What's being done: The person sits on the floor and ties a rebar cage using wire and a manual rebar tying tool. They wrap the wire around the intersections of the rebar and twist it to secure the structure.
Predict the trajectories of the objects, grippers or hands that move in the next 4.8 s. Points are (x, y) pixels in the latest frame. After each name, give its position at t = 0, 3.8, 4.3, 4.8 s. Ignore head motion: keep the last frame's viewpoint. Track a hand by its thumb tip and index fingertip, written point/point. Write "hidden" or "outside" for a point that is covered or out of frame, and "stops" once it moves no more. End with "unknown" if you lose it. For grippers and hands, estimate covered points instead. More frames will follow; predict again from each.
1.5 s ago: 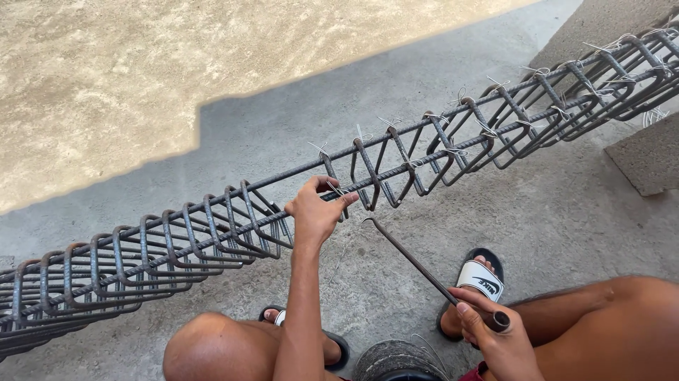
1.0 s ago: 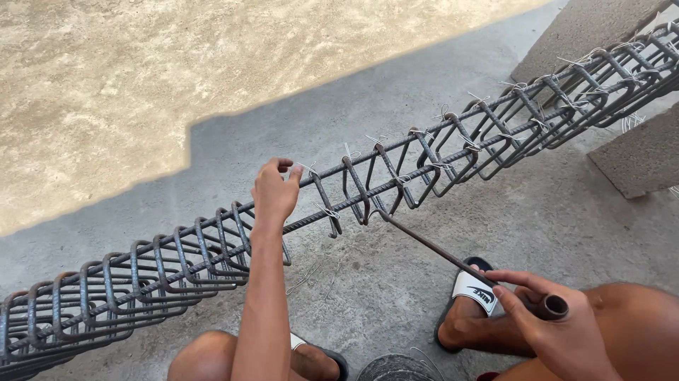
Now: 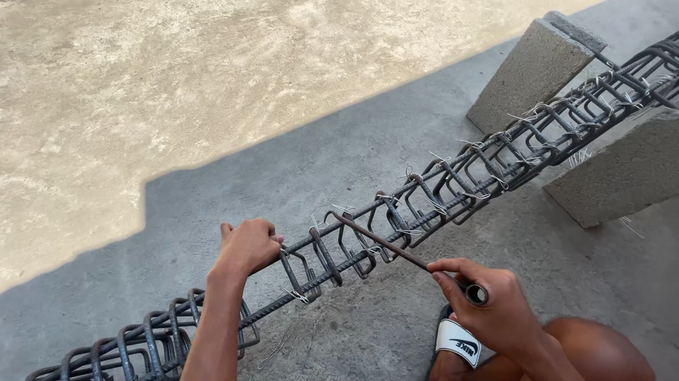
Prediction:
hooked metal rebar tying tool: (401, 252) hidden hidden (468, 268)
thin silver tie wire: (298, 295) (298, 295) (298, 295) (277, 291)
left hand: (277, 237)/(271, 253) (329, 335)/(317, 341) (298, 328)/(280, 308) (296, 298)/(298, 301)

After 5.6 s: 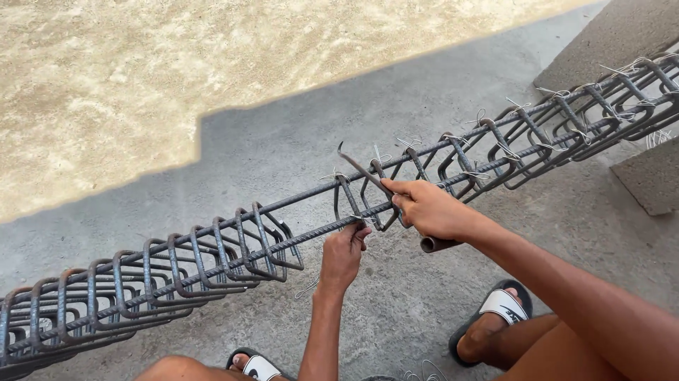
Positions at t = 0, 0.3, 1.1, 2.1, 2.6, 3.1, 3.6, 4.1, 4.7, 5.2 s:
hooked metal rebar tying tool: (380, 186) (374, 181) (397, 173) (354, 208) (369, 192) (393, 180) (412, 189) (409, 193) (374, 179) (363, 185)
thin silver tie wire: (359, 219) (356, 222) (352, 222) (355, 224) (354, 226) (356, 223) (348, 230) (351, 223) (352, 216) (359, 214)
left hand: (370, 228)/(367, 238) (369, 227)/(367, 236) (363, 230)/(364, 235) (368, 230)/(366, 230) (364, 229)/(363, 224) (373, 231)/(364, 233) (359, 239)/(345, 240) (349, 210)/(341, 219) (351, 203)/(343, 212) (352, 195)/(352, 207)
right hand: (398, 201)/(378, 187) (389, 197)/(371, 182) (410, 220)/(406, 184) (373, 242)/(366, 219) (380, 208)/(370, 197) (403, 195)/(394, 181) (430, 210)/(415, 192) (431, 217)/(413, 200) (379, 215)/(378, 203) (369, 217)/(367, 218)

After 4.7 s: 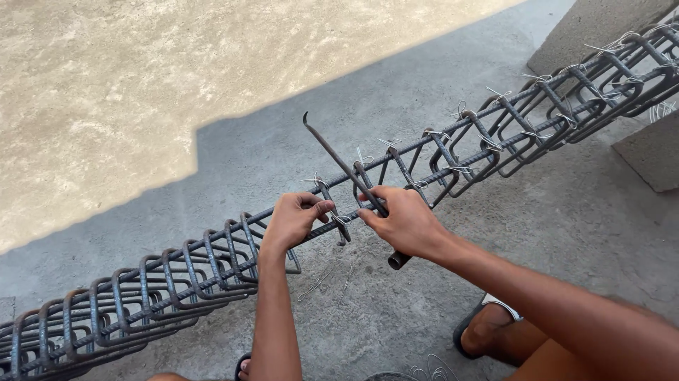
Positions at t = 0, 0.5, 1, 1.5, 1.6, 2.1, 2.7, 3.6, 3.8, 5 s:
hooked metal rebar tying tool: (355, 181) (346, 186) (343, 184) (334, 196) (336, 195) (450, 149) (487, 129) (443, 150) (372, 177) (330, 175)
thin silver tie wire: (337, 219) (345, 216) (346, 214) (342, 221) (346, 223) (340, 235) stops
left hand: (335, 205)/(329, 215) (338, 196)/(340, 208) (344, 195)/(342, 208) (335, 207)/(323, 208) (342, 217)/(325, 218) (295, 244)/(289, 246) (362, 245)/(329, 234) (310, 194)/(320, 190) (314, 194)/(327, 184) (325, 186)/(319, 187)
right hand: (362, 217)/(362, 205) (354, 219)/(353, 220) (354, 216)/(354, 219) (350, 221)/(359, 221) (349, 223)/(359, 224) (459, 183)/(445, 187) (505, 157)/(495, 138) (458, 185)/(452, 160) (386, 203)/(372, 176) (332, 204)/(327, 190)

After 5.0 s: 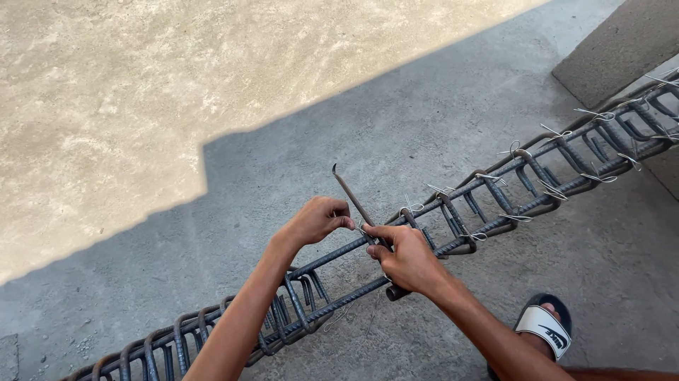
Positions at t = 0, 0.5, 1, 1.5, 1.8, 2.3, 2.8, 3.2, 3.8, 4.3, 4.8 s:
hooked metal rebar tying tool: (366, 218) (368, 218) (368, 222) (389, 223) (417, 281) (406, 283) (389, 283) (382, 284) (382, 285) (369, 268) (372, 271)
thin silver tie wire: (385, 291) (385, 291) (385, 291) (385, 291) (385, 291) (369, 301) (379, 294) (377, 299) (381, 303) (370, 289) (371, 291)
left hand: (356, 224)/(348, 224) (359, 217)/(347, 223) (356, 219)/(344, 219) (349, 275)/(332, 289) (379, 313)/(357, 326) (383, 293)/(367, 293) (369, 285)/(366, 282) (364, 281)/(371, 286) (368, 280)/(374, 284) (363, 280)/(368, 283) (361, 273)/(367, 276)
right hand: (370, 252)/(362, 234) (372, 252)/(363, 236) (370, 252)/(362, 235) (384, 246)/(391, 217) (428, 340)/(419, 272) (414, 334)/(411, 275) (410, 339)/(394, 285) (401, 323)/(385, 288) (400, 315)/(386, 285) (392, 310)/(378, 278) (388, 307)/(375, 273)

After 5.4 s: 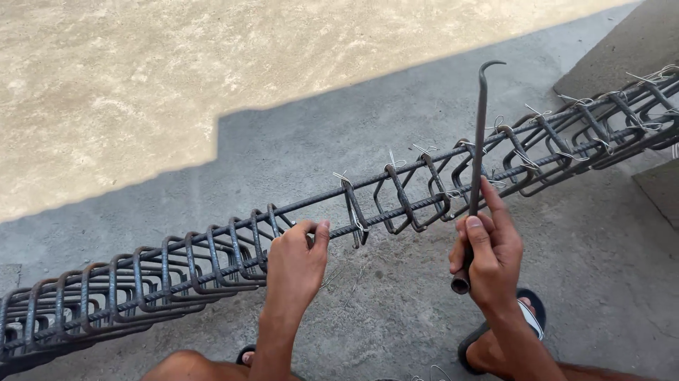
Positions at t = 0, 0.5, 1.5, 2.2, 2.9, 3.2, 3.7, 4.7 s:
hooked metal rebar tying tool: (476, 175) (655, 233) (578, 240) (537, 241) (551, 248) (547, 253) (530, 256) (507, 256)
left hand: (325, 219)/(326, 236) (358, 278)/(333, 258) (371, 241)/(350, 174) (373, 242)/(350, 176) (404, 242)/(373, 163) (435, 215)/(416, 154) (444, 218)/(428, 155) (449, 219)/(431, 159)
right hand: (476, 217)/(483, 178) (653, 298)/(647, 233) (591, 298)/(578, 241) (552, 294)/(539, 241) (566, 297)/(551, 249) (563, 301)/(551, 255) (545, 300)/(533, 256) (520, 298)/(509, 253)

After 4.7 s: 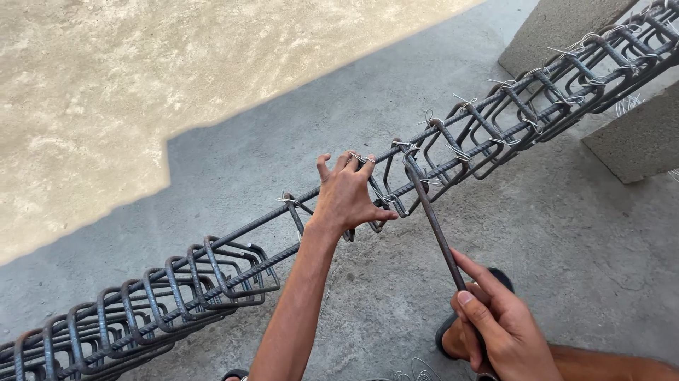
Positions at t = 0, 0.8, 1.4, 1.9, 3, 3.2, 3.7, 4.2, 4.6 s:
hooked metal rebar tying tool: (448, 257) (428, 261) (418, 289) (408, 262) (452, 261) (428, 240) (393, 225) (403, 210) (420, 210)
left hand: (398, 220)/(373, 162) (391, 226)/(378, 161) (372, 188)/(366, 151) (374, 192)/(372, 155) (377, 238)/(343, 178) (390, 233)/(351, 185) (390, 222)/(357, 187) (380, 222)/(351, 189) (352, 266)/(339, 261)
right hand: (463, 299)/(450, 253) (455, 305)/(440, 269) (446, 311)/(428, 292) (427, 294)/(412, 272) (479, 304)/(462, 275) (444, 280)/(434, 250) (402, 256)/(397, 229) (412, 244)/(409, 215) (423, 242)/(425, 211)

